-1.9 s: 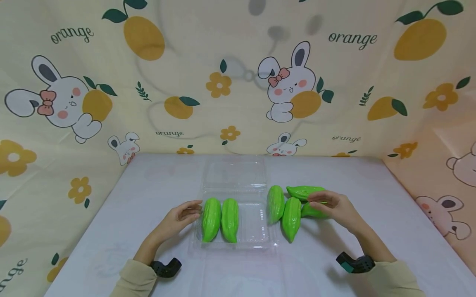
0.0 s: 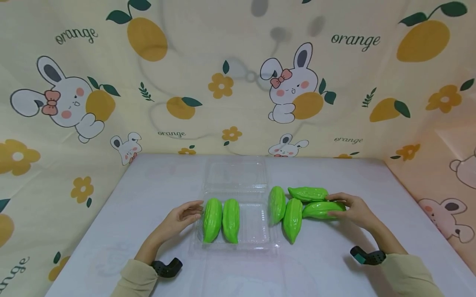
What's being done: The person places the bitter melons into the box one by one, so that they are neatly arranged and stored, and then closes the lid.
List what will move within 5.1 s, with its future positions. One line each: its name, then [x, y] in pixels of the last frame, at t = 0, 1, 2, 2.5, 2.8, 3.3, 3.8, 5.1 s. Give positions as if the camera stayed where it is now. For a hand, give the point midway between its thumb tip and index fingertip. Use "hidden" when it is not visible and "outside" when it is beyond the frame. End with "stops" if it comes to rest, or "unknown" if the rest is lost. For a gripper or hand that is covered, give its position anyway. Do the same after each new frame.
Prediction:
green bitter melon: [324, 210] [326, 211] [321, 208] [315, 209] [311, 209] [305, 208] [297, 208] [281, 211]
right hand: [330, 206] [333, 210] [328, 207] [322, 207] [318, 207] [310, 206] [303, 204] [287, 206]

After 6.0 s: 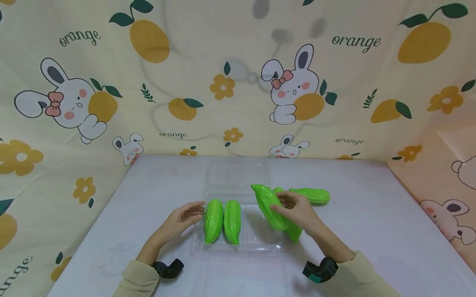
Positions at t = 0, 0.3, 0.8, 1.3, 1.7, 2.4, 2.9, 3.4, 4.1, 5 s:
green bitter melon: [270, 208] [266, 207] [257, 209] [252, 211] [250, 213] [251, 218] [248, 222] stops
right hand: [277, 202] [272, 201] [264, 203] [259, 206] [257, 208] [256, 211] [254, 218] [256, 220] [262, 218] [295, 207]

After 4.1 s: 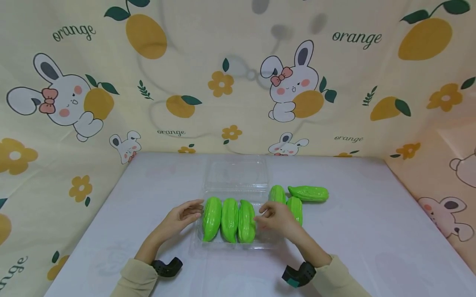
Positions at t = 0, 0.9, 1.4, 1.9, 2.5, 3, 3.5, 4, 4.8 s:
green bitter melon: [295, 216] [295, 216] [295, 216] [294, 219] [295, 220] [297, 218] [297, 211] [296, 209] [281, 210]
right hand: [261, 216] [294, 205] [305, 202] [302, 205] [300, 206] [304, 204] [305, 195] [303, 192] [289, 193]

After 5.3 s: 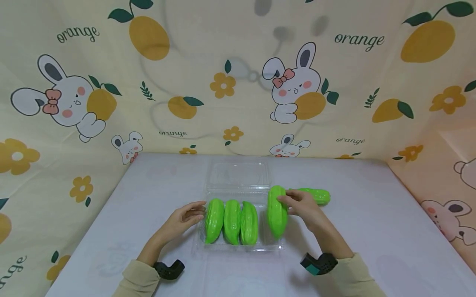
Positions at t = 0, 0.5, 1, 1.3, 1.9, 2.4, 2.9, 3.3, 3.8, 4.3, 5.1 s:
green bitter melon: [277, 211] [271, 214] [269, 215] [269, 216] [267, 219] stops
right hand: [285, 194] [280, 197] [278, 199] [276, 202] [274, 206] [274, 207] [273, 207] [272, 210] [277, 204] [285, 201] [294, 206]

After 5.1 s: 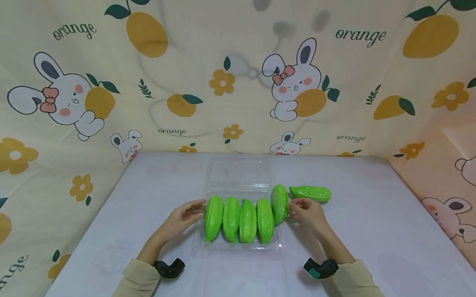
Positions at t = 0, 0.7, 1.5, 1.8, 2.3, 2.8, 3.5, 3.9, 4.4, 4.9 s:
green bitter melon: [280, 204] [280, 204] [280, 204] [282, 204] [285, 202] [288, 198] [289, 195] [285, 198] [275, 205] [266, 209]
clear plastic clamshell box: [239, 207] [239, 207] [239, 207] [239, 207] [239, 207] [239, 207] [242, 207] [246, 207] stops
left hand: [209, 208] [209, 208] [209, 208] [209, 208] [209, 208] [209, 208] [212, 208] [215, 209] [220, 210] [220, 210]
right hand: [294, 204] [289, 204] [290, 204] [291, 203] [294, 201] [299, 196] [300, 195] [296, 197] [286, 204] [276, 209]

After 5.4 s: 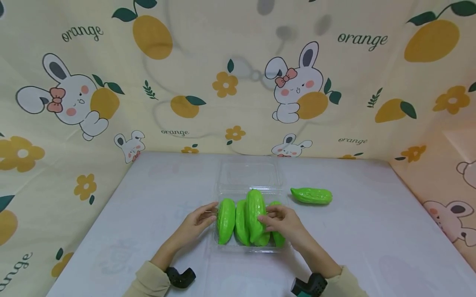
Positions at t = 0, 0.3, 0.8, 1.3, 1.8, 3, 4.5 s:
green bitter melon: [256, 215] [251, 216] [246, 216] [241, 217] [239, 216] [235, 218] [235, 218]
right hand: [266, 213] [262, 213] [256, 213] [252, 214] [249, 213] [245, 212] [273, 202]

